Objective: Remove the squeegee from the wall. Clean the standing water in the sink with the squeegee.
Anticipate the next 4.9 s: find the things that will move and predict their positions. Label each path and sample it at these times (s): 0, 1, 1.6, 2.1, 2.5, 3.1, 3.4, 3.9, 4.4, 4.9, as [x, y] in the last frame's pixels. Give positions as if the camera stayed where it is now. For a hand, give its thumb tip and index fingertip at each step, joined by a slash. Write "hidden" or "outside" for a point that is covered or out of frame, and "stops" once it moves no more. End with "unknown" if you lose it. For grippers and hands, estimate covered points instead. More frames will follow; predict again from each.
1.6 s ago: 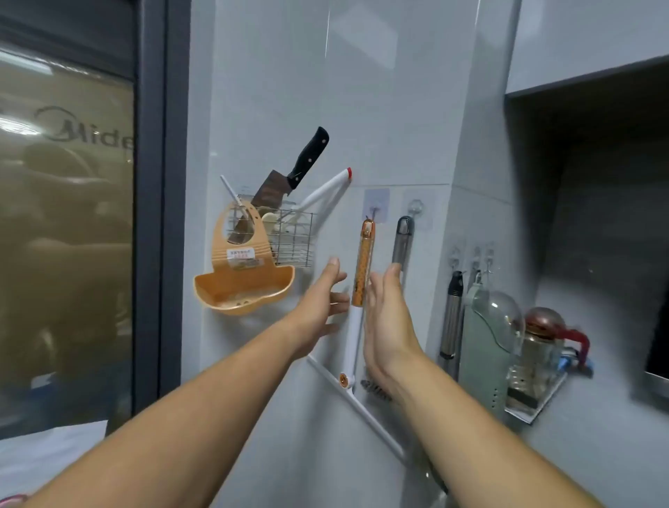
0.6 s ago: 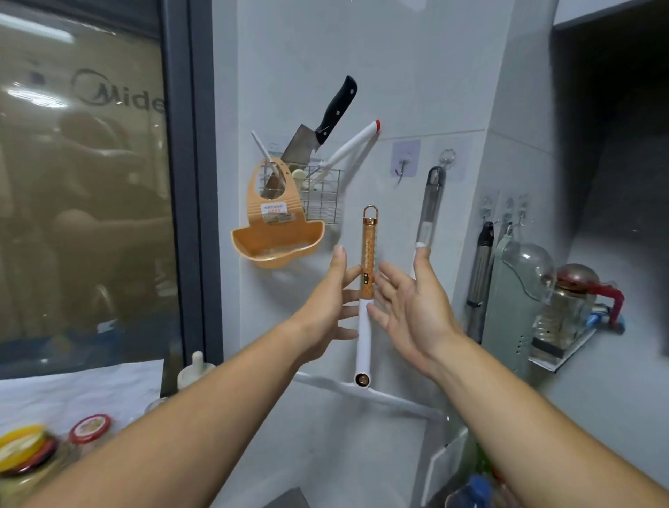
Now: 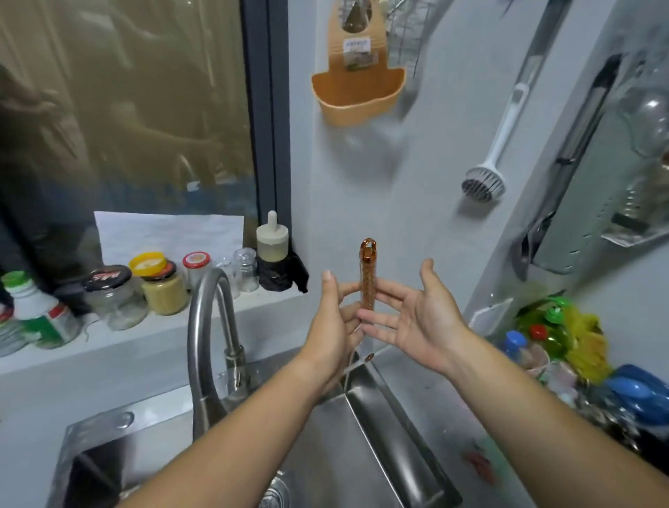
white squeegee with copper-orange handle: [367, 309] [362, 393] [332, 387] [327, 382] [305, 361] [331, 393] [317, 370] [344, 393] [362, 372] [367, 364]
left hand: [327, 273]/[368, 287] [352, 383]/[378, 400] [327, 490]/outside outside outside outside outside outside outside outside
right hand: [423, 258]/[367, 285] [384, 410]/[384, 423] [363, 410]/[351, 397] [357, 403]/[342, 391] [323, 382]/[312, 374] [345, 417]/[346, 407] [323, 383]/[331, 390] [358, 417]/[361, 417] [367, 390]/[378, 401] [371, 385]/[382, 392]

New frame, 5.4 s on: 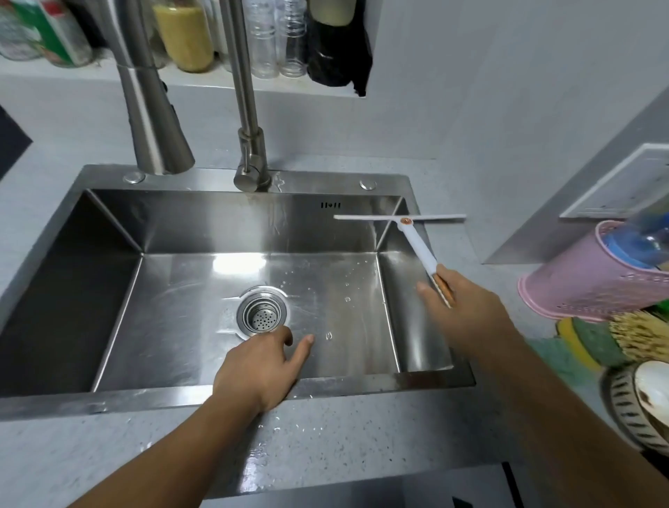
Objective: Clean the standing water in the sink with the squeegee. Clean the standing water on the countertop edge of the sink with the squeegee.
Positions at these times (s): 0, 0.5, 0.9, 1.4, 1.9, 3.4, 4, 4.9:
white squeegee with copper-orange handle: [421, 249] [323, 172] [350, 209] [302, 245] [118, 219] [93, 190] [22, 168] outside
left hand: [310, 335]/[291, 344] [310, 335]/[291, 343] [310, 335]/[291, 341] [269, 327]/[263, 337] [15, 260]/[9, 260] [5, 255]/[20, 245] outside outside
right hand: [422, 286]/[432, 293] [332, 180]/[339, 206] [360, 228]/[365, 237] [318, 274]/[322, 263] [112, 252]/[145, 238] [83, 218]/[120, 211] [19, 183]/[56, 191] outside/[38, 202]

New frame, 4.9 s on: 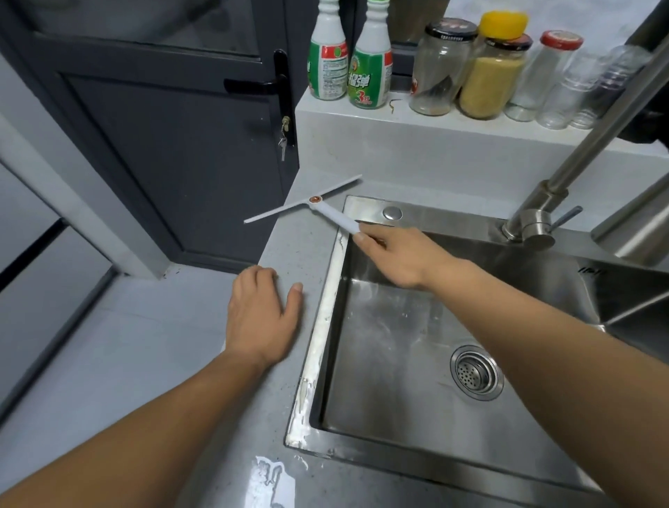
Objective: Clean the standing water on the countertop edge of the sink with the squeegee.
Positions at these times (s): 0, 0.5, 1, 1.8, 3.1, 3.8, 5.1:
white squeegee with copper-orange handle: [337, 216] [418, 277] [365, 272] [354, 356] outside [462, 507] outside
left hand: [295, 286]/[276, 284] [292, 317]/[268, 304] [276, 324]/[245, 289] [236, 379]/[227, 353] [220, 404]/[237, 397] [269, 404]/[260, 404] [384, 420]/[378, 414]
right hand: [359, 233]/[359, 240] [468, 311]/[444, 286] [389, 301]/[382, 283] [397, 414]/[384, 362] outside outside/[515, 500] outside

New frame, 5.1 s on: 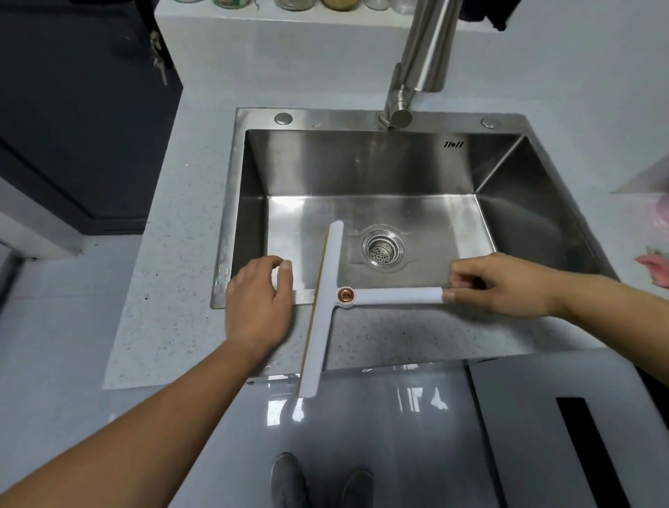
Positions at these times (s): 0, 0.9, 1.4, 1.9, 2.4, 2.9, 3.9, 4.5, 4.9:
white squeegee with copper-orange handle: [399, 296] [489, 243] [469, 258] [531, 172] [541, 228] [565, 213] [605, 199] [592, 272] [611, 225]
left hand: [282, 261]/[286, 269] [340, 246]/[334, 260] [345, 252]/[334, 258] [421, 236]/[398, 241] [423, 235]/[399, 238] [431, 233]/[401, 235] [435, 237]/[416, 255] [437, 244]/[421, 266] [442, 246]/[424, 267]
right hand: [445, 296]/[473, 293] [542, 220]/[512, 219] [513, 226]/[489, 237] [577, 135]/[558, 142] [564, 192]/[556, 201] [588, 174]/[582, 184] [650, 230]/[623, 214] [616, 322]/[601, 291] [622, 263]/[611, 253]

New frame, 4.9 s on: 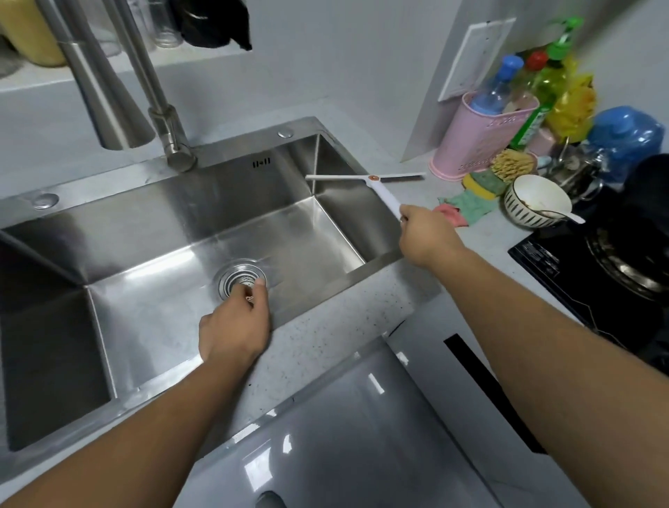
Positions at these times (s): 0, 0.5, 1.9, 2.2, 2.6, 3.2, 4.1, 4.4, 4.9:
white squeegee with copper-orange handle: [389, 199] [399, 270] [387, 246] [342, 290] [267, 306] [101, 365] outside [64, 394] outside
left hand: [255, 279]/[254, 304] [260, 279]/[262, 300] [183, 355]/[182, 350] [177, 358]/[179, 353] [115, 358]/[136, 355] [34, 354]/[64, 344] [20, 342]/[52, 338] outside/[10, 316] outside
right hand: [408, 228]/[401, 221] [414, 306]/[415, 277] [374, 273]/[385, 270] [334, 325]/[334, 323] [249, 347]/[269, 344] [62, 419]/[69, 413] outside [13, 494]/[68, 445] outside/[14, 486]

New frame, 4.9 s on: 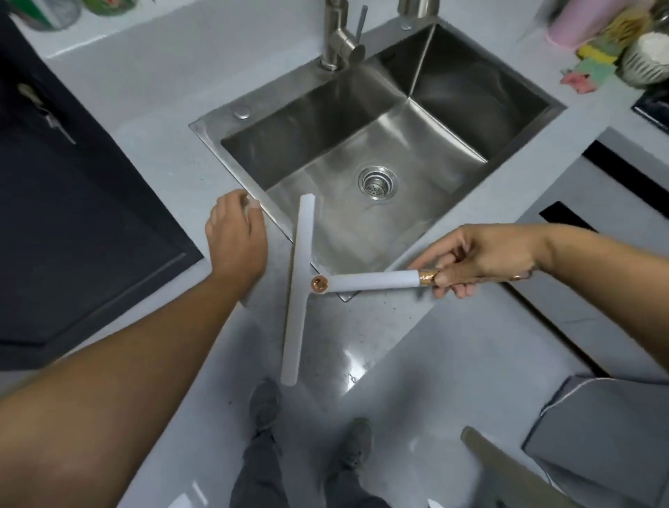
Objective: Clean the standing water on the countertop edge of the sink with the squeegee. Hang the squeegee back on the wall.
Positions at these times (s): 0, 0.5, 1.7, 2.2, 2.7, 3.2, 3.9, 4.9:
white squeegee with copper-orange handle: [374, 281] [416, 237] [451, 155] [440, 203] [463, 104] [465, 137] [491, 118] outside
left hand: [252, 205]/[252, 202] [266, 215]/[255, 214] [344, 253]/[325, 258] [347, 248]/[322, 248] [343, 239]/[318, 243] [407, 208]/[384, 212] [432, 172]/[408, 181] outside
right hand: [437, 282]/[410, 272] [464, 222]/[441, 227] [484, 128]/[474, 134] [457, 176]/[444, 177] [492, 75]/[474, 79] [477, 112]/[472, 114] [499, 86]/[492, 91] outside

